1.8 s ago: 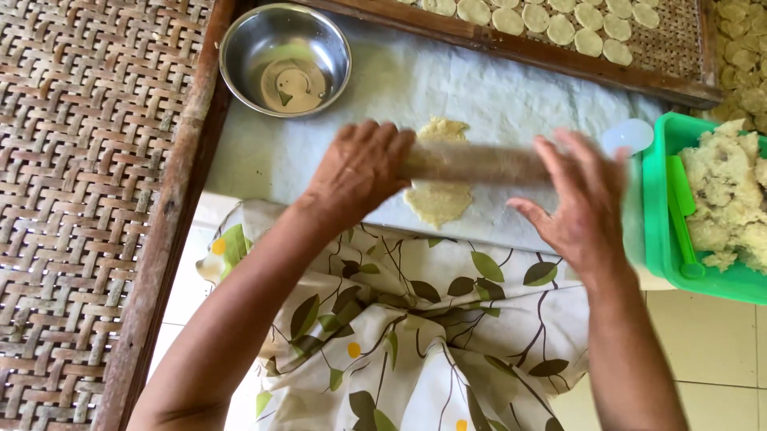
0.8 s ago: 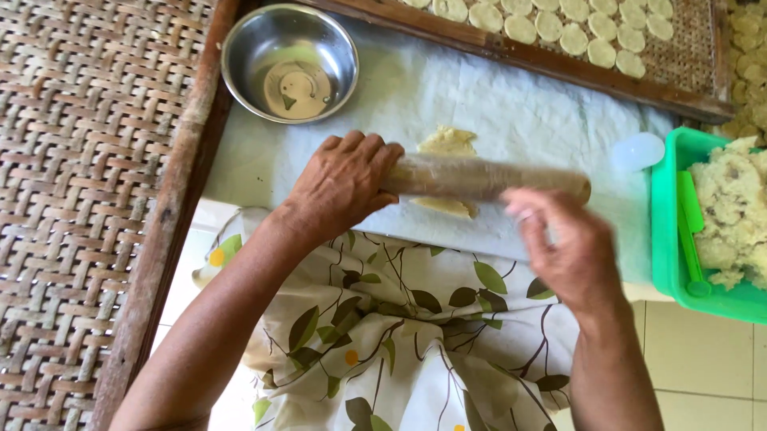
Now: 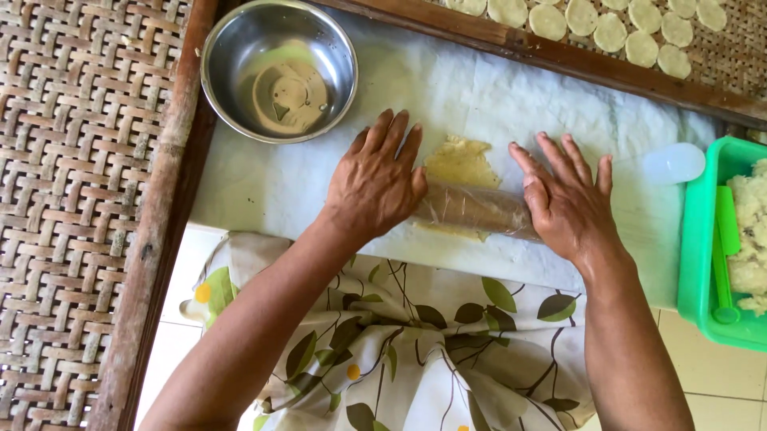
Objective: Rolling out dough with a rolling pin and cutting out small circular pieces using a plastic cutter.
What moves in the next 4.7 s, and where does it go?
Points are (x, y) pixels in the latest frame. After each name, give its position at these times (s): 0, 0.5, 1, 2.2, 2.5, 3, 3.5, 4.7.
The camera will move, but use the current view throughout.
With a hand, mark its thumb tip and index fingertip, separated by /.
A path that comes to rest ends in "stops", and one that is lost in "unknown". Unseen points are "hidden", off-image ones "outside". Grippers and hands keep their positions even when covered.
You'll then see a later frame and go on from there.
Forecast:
plastic-wrapped wooden rolling pin: (473, 208) (468, 215) (469, 235) (495, 181) (486, 182) (485, 192) (471, 197) (468, 220)
left hand: (421, 168)/(413, 122) (412, 192)/(398, 147) (406, 226)/(395, 173) (456, 118)/(466, 83) (440, 130)/(446, 84) (455, 132)/(483, 80) (437, 153)/(462, 89) (434, 203)/(410, 162)
right hand: (533, 178)/(515, 146) (539, 198)/(523, 158) (538, 222)/(532, 179) (512, 222)/(534, 172) (504, 228)/(531, 174) (532, 168)/(522, 140) (532, 182)/(517, 144) (533, 202)/(517, 165)

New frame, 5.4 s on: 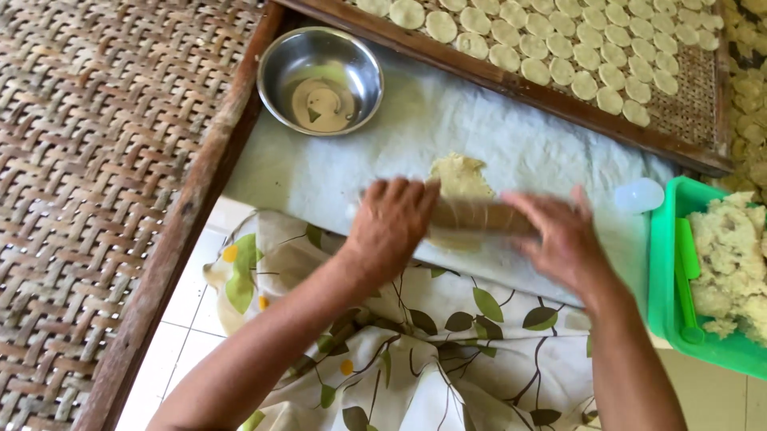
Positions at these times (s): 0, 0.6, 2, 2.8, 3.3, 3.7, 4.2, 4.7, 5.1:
plastic-wrapped wooden rolling pin: (470, 214) (473, 234) (478, 194) (470, 227) (471, 215) (488, 183) (493, 160) (485, 195) (475, 224)
left hand: (407, 228)/(433, 183) (448, 250)/(439, 185) (439, 153)/(469, 100) (434, 213)/(432, 185) (428, 194)/(419, 181) (448, 143)/(435, 140) (453, 106)/(473, 61) (451, 179)/(436, 139) (430, 231)/(435, 171)
right hand: (503, 247)/(503, 194) (497, 262)/(508, 219) (517, 182)/(515, 147) (487, 261)/(498, 214) (512, 204)/(501, 202) (539, 160)/(525, 167) (529, 131)/(523, 120) (514, 193)/(523, 156) (502, 252)/(510, 201)

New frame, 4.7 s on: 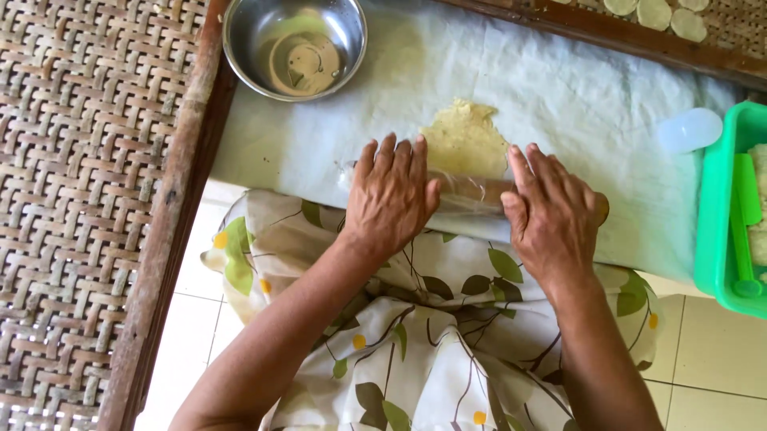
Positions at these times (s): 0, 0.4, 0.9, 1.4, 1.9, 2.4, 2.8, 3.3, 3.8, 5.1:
plastic-wrapped wooden rolling pin: (473, 195) (463, 228) (473, 173) (469, 160) (465, 173) (464, 188) (456, 198) (461, 214) (466, 139) (461, 219)
left hand: (434, 180)/(416, 136) (417, 237)/(415, 173) (460, 126)/(482, 67) (466, 115)/(488, 54) (448, 135)/(436, 91) (433, 170)/(418, 124) (419, 194)/(406, 147) (401, 219)/(417, 168) (397, 185)/(404, 130) (412, 212)/(433, 167)
right hand: (505, 191)/(514, 148) (496, 255)/(499, 202) (497, 199)/(510, 159) (517, 170)/(503, 145) (505, 176)/(494, 151) (497, 193)/(487, 167) (490, 205)/(480, 177) (504, 238)/(494, 187) (504, 149)/(477, 108) (478, 266)/(500, 214)

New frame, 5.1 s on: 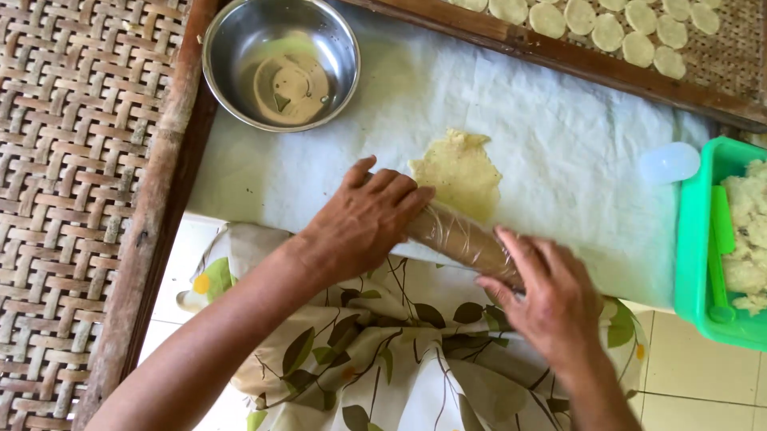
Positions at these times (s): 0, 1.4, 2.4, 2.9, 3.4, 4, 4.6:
plastic-wrapped wooden rolling pin: (463, 239) (473, 230) (460, 141) (470, 169) (472, 165) (470, 191) (479, 213)
left hand: (410, 233)/(433, 184) (417, 236)/(419, 165) (399, 184)/(401, 131) (436, 178)/(411, 159) (434, 174)/(412, 129) (434, 216)/(422, 161) (431, 232)/(436, 183)
right hand: (479, 287)/(502, 234) (490, 260)/(496, 202) (516, 153)/(481, 112) (498, 116)/(484, 106) (523, 131)/(500, 106) (534, 172)/(515, 142) (537, 217)/(532, 186)

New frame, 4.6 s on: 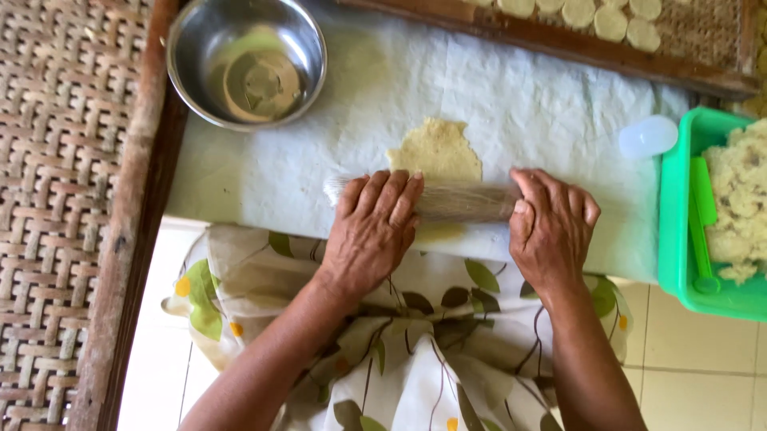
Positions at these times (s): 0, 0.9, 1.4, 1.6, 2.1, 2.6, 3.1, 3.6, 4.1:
plastic-wrapped wooden rolling pin: (461, 200) (461, 197) (451, 209) (453, 218) (469, 199) (440, 205) (464, 160) (447, 217) (454, 167)
left hand: (414, 222)/(414, 172) (411, 204)/(396, 152) (398, 228)/(391, 176) (394, 248)/(392, 195) (403, 205)/(406, 145) (383, 185)/(374, 127) (388, 82)/outside (394, 213)/(376, 185) (393, 129)/(392, 109)
right hand: (522, 201)/(515, 169) (526, 192)/(522, 158) (518, 214)/(521, 176) (506, 238)/(524, 197) (508, 239)/(526, 179) (491, 208)/(490, 179) (528, 107)/(520, 91) (476, 251)/(496, 192) (488, 192)/(499, 154)

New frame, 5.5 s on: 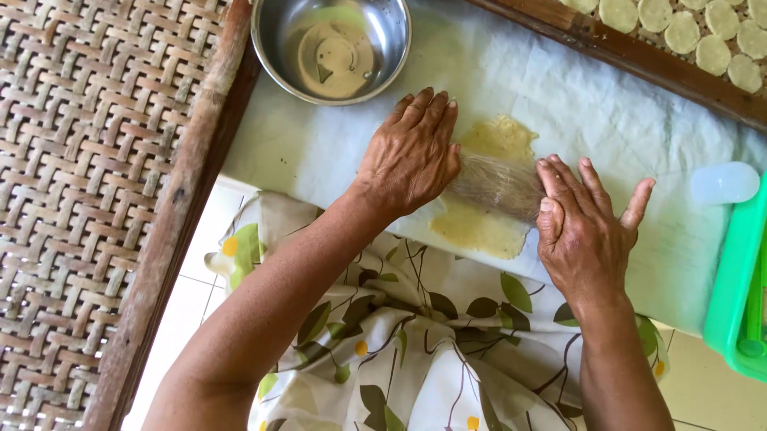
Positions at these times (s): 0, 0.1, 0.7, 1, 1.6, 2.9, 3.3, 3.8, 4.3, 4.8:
plastic-wrapped wooden rolling pin: (496, 187) (496, 191) (492, 206) (490, 214) (493, 218) (536, 185) (521, 180) (512, 202) (505, 224) (505, 244)
left hand: (455, 146)/(444, 100) (451, 152)/(442, 106) (434, 189)/(430, 136) (429, 208)/(429, 154) (443, 212)/(451, 146) (513, 122)/(552, 53) (496, 126)/(514, 69) (480, 166)/(463, 118) (460, 211)/(452, 157) (438, 257)/(450, 200)
right hand: (547, 198)/(541, 166) (545, 201)/(539, 170) (533, 224)/(532, 190) (534, 236)/(532, 199) (525, 252)/(538, 197) (590, 179)/(585, 149) (578, 176)/(561, 149) (571, 201)/(551, 169) (561, 233)/(545, 198) (543, 284)/(545, 240)

